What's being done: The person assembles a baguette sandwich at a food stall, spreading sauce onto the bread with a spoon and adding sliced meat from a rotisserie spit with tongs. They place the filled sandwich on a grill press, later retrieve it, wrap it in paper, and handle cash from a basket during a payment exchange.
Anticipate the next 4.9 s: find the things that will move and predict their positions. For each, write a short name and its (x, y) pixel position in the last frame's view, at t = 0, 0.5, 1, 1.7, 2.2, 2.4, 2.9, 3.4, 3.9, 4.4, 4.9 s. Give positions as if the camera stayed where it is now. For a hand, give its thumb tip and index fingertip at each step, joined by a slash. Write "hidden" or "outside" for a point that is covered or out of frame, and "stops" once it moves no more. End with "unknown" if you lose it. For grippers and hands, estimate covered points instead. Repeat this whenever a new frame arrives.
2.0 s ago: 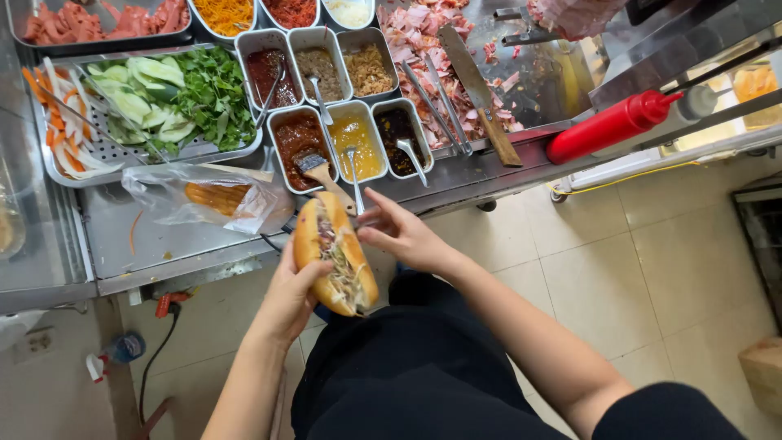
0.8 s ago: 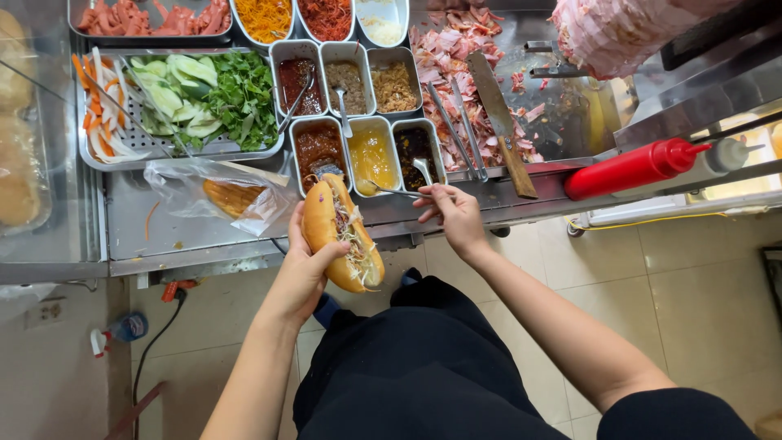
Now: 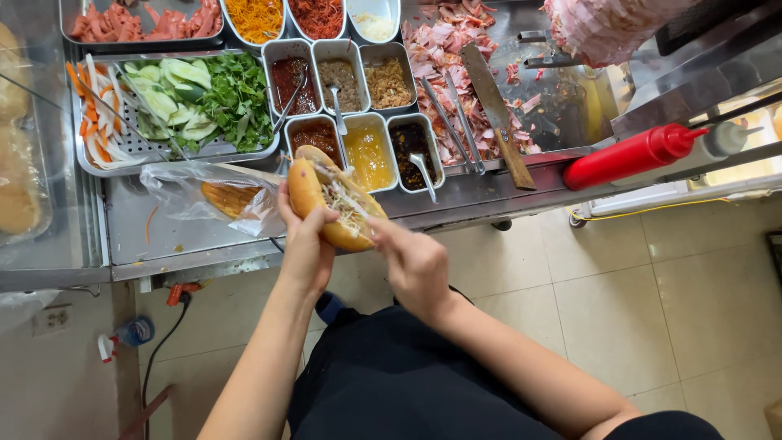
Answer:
baguette sandwich: (334, 200) (294, 192) (337, 219) (401, 208) (401, 171) (411, 175) (398, 182) (540, 179) (607, 185) (589, 162) (563, 142)
small long-handled metal spoon: (351, 202) (387, 206) (368, 193) stops
large metal sauce spoon: (424, 175) (424, 175) (427, 171) (438, 169) (452, 183) (440, 163) (435, 167) (432, 182) stops
white squeeze bottle: (690, 154) (690, 154) (690, 154) (690, 154) (690, 154) (690, 154) (690, 154) (690, 154) (709, 151) (762, 174) outside
left hand: (332, 215)/(288, 175) (277, 205)/(256, 158) (314, 225)/(325, 197) (393, 209)/(383, 170) (402, 172)/(364, 155) (409, 178)/(372, 154) (395, 186)/(365, 155) (535, 183)/(516, 155) (608, 192)/(576, 160) (592, 174)/(558, 133) (560, 147)/(537, 115)
right hand: (378, 236)/(372, 219) (430, 254)/(420, 236) (437, 206)/(425, 188) (474, 186)/(462, 181) (508, 200)/(494, 190) (473, 186)/(470, 171) (483, 181)/(471, 174) (576, 197)/(564, 190) (693, 149)/(671, 146) (708, 185)/(734, 160) outside

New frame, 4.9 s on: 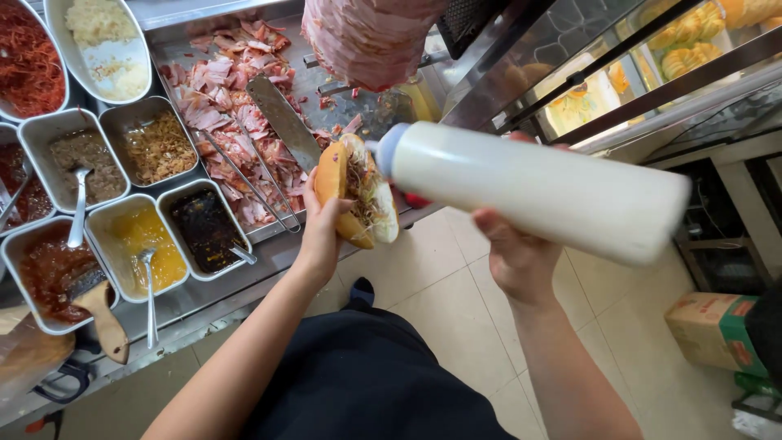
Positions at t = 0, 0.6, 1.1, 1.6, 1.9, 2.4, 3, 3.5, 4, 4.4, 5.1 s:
baguette sandwich: (356, 192) (355, 195) (336, 195) (348, 210) (340, 206) (310, 207) (305, 205) (301, 208) (307, 212) (315, 212) (290, 214)
white squeeze bottle: (532, 189) (489, 204) (519, 169) (508, 157) stops
red squeeze bottle: (417, 199) (417, 199) (417, 199) (483, 172) (475, 193) (376, 206) (240, 220) (349, 208) (421, 188) (434, 181) (433, 187)
left hand: (346, 205)/(325, 164) (345, 206)/(324, 171) (317, 205)/(317, 169) (334, 218)/(320, 187) (333, 220)/(301, 188) (277, 223)/(283, 177) (283, 218)/(272, 180) (278, 219)/(273, 180) (284, 223)/(284, 188) (293, 222)/(294, 189) (263, 226)/(283, 197)
right hand: (497, 215)/(562, 145) (463, 220)/(488, 188) (520, 167)/(493, 165) (466, 177)/(429, 191) (469, 177)/(433, 175) (411, 195)/(442, 160) (362, 189)/(395, 147) (396, 195)/(413, 176) (449, 175)/(393, 215) (447, 174)/(398, 207) (350, 207)/(349, 202)

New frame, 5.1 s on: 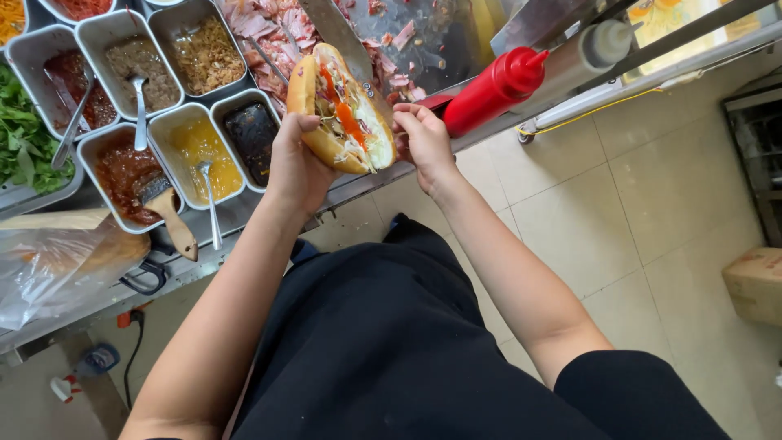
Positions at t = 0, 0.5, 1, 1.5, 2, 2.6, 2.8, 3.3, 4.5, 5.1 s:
baguette sandwich: (341, 112) (308, 128) (281, 134) (195, 142) (212, 155) (231, 142) (240, 126) (252, 97) (238, 88) (264, 87)
metal tongs: (275, 59) (275, 59) (275, 59) (300, 86) (320, 99) (315, 89) (320, 79) (292, 102) (317, 113) (308, 92)
left hand: (315, 121)/(333, 96) (280, 140)/(287, 98) (254, 145)/(265, 99) (171, 168)/(161, 109) (187, 176)/(176, 129) (205, 155)/(196, 114) (220, 135)/(208, 91) (240, 125)/(223, 76) (233, 102)/(211, 80) (248, 100)/(229, 70)
right hand: (400, 115)/(398, 110) (373, 121)/(372, 117) (325, 149)/(332, 117) (322, 138)/(330, 121) (342, 135)/(346, 95) (334, 122)/(336, 94) (340, 120)/(344, 89) (316, 144)/(317, 104) (341, 150)/(349, 114) (343, 123)/(333, 83)

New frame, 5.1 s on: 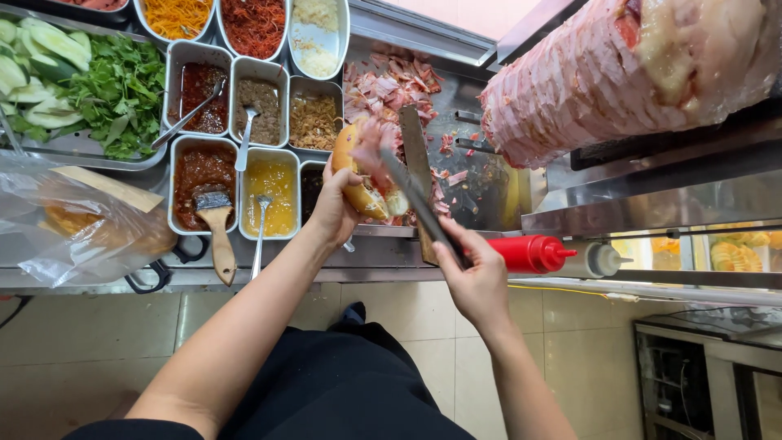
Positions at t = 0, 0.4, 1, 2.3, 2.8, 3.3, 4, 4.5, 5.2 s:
baguette sandwich: (367, 174) (363, 172) (363, 166) (316, 179) (329, 186) (351, 191) (330, 190) (272, 243) outside
metal tongs: (422, 205) (434, 226) (418, 214) (429, 223) (416, 230) (387, 237) (430, 229) (369, 301) outside
left hand: (355, 179)/(342, 147) (352, 187)/(355, 146) (350, 188)/(346, 142) (297, 192)/(311, 156) (311, 201)/(319, 156) (328, 206)/(343, 165) (274, 176)/(324, 164) (223, 241)/(292, 210) outside
right hand: (441, 240)/(446, 210) (453, 266)/(459, 233) (436, 260)/(447, 227) (432, 256)/(445, 234) (423, 264)/(433, 243) (399, 276)/(409, 247) (416, 295)/(440, 260) (362, 367)/(358, 353) outside

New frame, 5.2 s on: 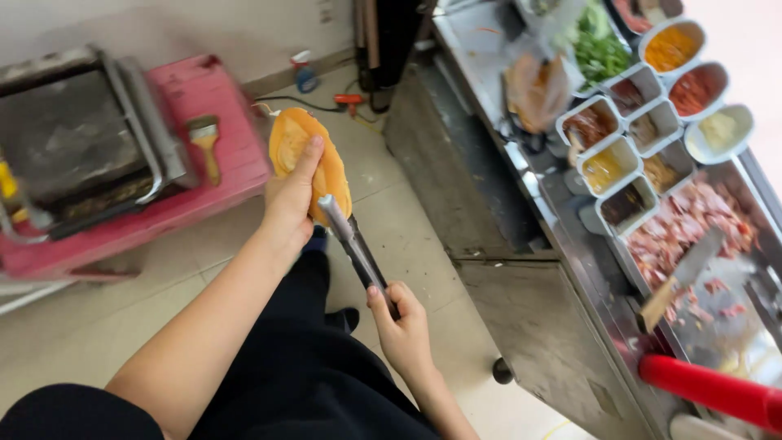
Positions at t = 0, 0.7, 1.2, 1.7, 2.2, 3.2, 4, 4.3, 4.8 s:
baguette sandwich: (308, 161) (200, 189) (107, 172) hidden hidden hidden hidden hidden hidden
metal tongs: (359, 254) (220, 244) (137, 220) (110, 191) (111, 194) (380, 335) (623, 264) (678, 233) (666, 235)
grill press lid with handle: (67, 144) (18, 119) outside outside outside (96, 124) hidden hidden hidden
left hand: (315, 141)/(321, 147) (110, 208)/(104, 209) outside (27, 171)/(27, 181) (70, 218)/(72, 185) (309, 246)/(318, 219) (425, 126)/(429, 114) (422, 86)/(419, 74) (432, 57)/(430, 42)
right hand: (374, 289)/(376, 306) (217, 271)/(226, 293) (140, 245)/(154, 263) (111, 203)/(123, 217) (114, 206)/(129, 212) (353, 353)/(341, 355) (585, 275)/(597, 280) (650, 248)/(661, 252) (549, 254)/(557, 270)

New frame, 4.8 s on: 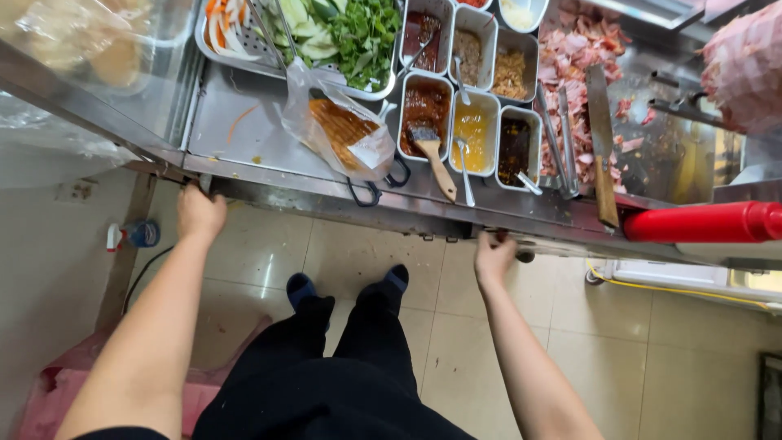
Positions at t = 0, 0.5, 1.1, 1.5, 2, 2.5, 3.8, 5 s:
stainless steel drawer: (342, 211) (332, 219) (331, 257) (323, 256) stops
clear plastic bag: hidden hidden (254, 231) (254, 231) (254, 231) (253, 228) (292, 261) (297, 230)
left hand: (216, 190)/(197, 178) (203, 213)/(194, 212) (182, 308)/(168, 300) (216, 279)/(199, 255) (266, 258)/(260, 253) (256, 245)/(253, 245) (257, 198)/(260, 192) (292, 247)/(305, 252)
right hand: (485, 231)/(501, 234) (462, 253)/(470, 258) (453, 333)/(463, 336) (438, 316)/(473, 309) (382, 293)/(390, 278) (364, 285)/(365, 274) (342, 301)/(335, 297) (345, 245)/(344, 253)

